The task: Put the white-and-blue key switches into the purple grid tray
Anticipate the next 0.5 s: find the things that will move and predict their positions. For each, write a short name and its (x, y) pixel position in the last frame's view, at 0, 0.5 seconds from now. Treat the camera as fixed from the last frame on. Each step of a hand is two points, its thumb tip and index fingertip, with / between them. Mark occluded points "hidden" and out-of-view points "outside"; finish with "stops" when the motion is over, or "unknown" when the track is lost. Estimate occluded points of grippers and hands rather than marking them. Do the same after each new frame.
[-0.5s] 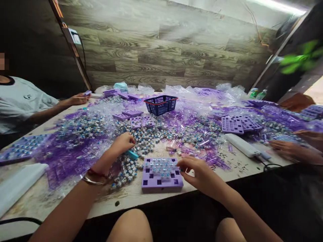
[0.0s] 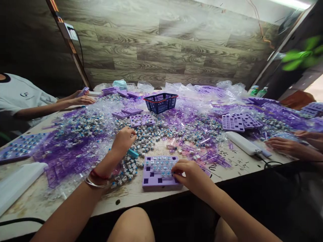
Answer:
left hand: (135, 135)/(135, 136) (143, 137)/(144, 140)

